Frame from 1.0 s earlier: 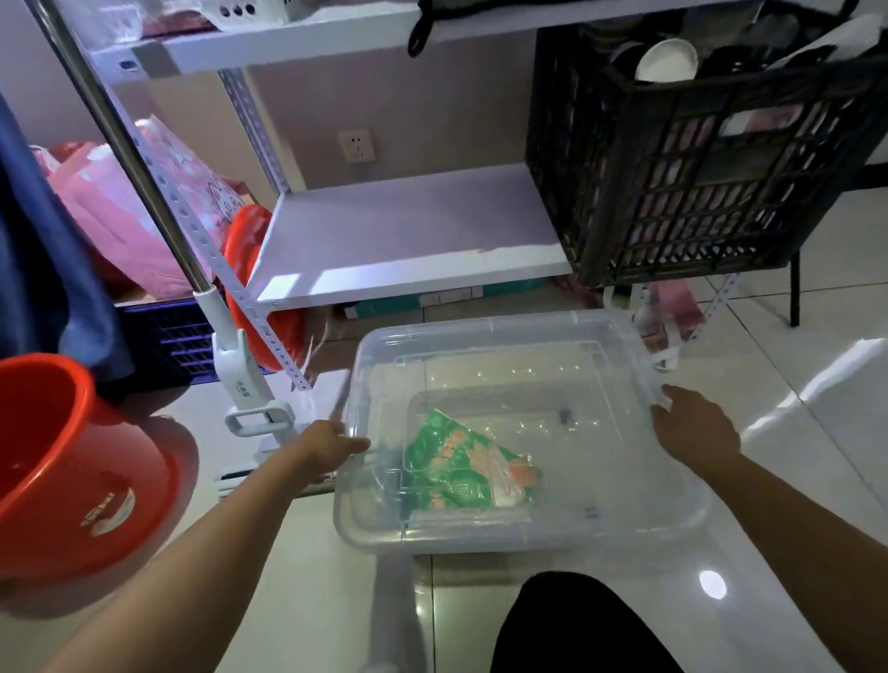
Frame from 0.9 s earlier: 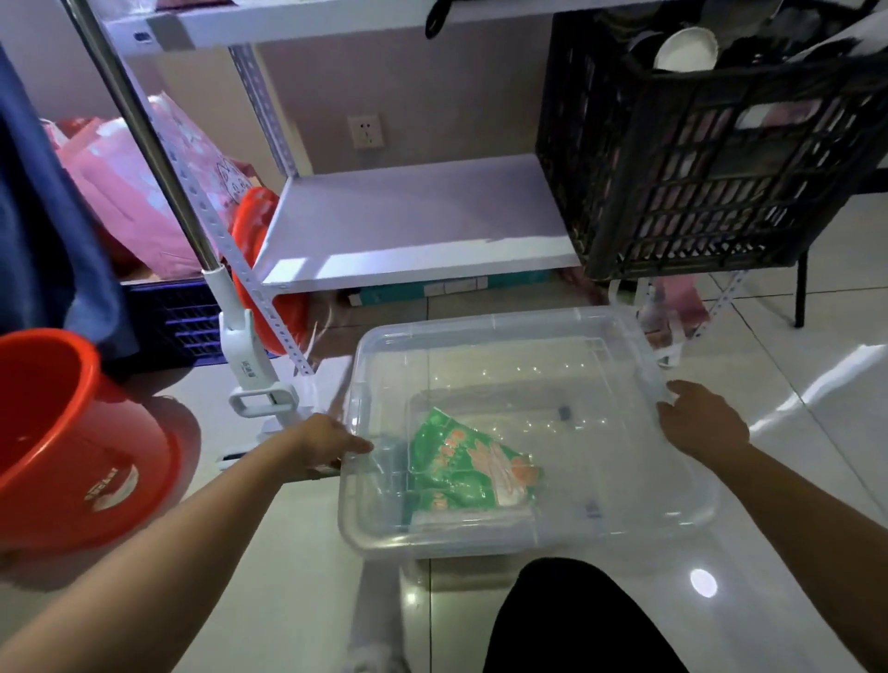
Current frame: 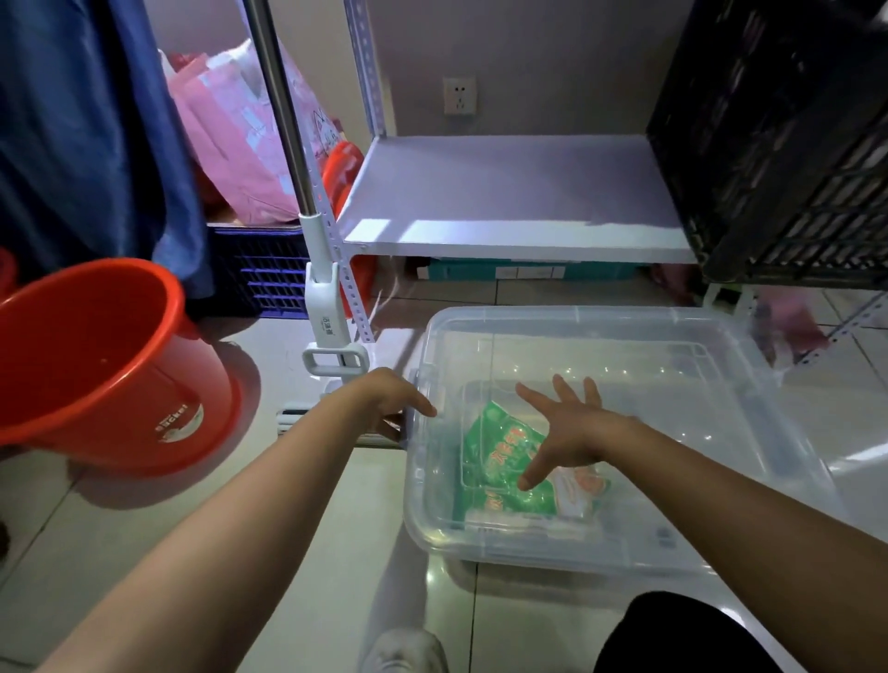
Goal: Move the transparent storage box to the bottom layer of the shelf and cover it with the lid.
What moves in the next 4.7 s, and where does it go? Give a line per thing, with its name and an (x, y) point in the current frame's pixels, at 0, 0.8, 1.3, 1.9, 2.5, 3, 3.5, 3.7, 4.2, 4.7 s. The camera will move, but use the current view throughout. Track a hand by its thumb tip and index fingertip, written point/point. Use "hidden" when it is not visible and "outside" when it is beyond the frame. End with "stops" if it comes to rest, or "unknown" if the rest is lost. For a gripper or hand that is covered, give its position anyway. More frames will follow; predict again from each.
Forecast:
transparent storage box with lid: (599, 433) (599, 433) (599, 433) (599, 433) (599, 440) (634, 246) (592, 152) (583, 129) (562, 107) (548, 110)
left hand: (434, 419)/(416, 407) (577, 450)/(560, 389) (580, 522)/(577, 413) (565, 512)/(579, 433) (420, 507)/(426, 472) (348, 364)/(360, 335) (374, 207)/(373, 197) (380, 178)/(357, 151) (412, 87)/(373, 37) (407, 79)/(381, 33)
right hand: (519, 483)/(521, 381) (563, 465)/(569, 405) (774, 438)/(782, 466) (777, 434)/(790, 434) (812, 538)/(813, 501) outside (813, 187)/(838, 151) (800, 145)/(868, 90) (698, 128)/(766, 40) (692, 134)/(724, 29)

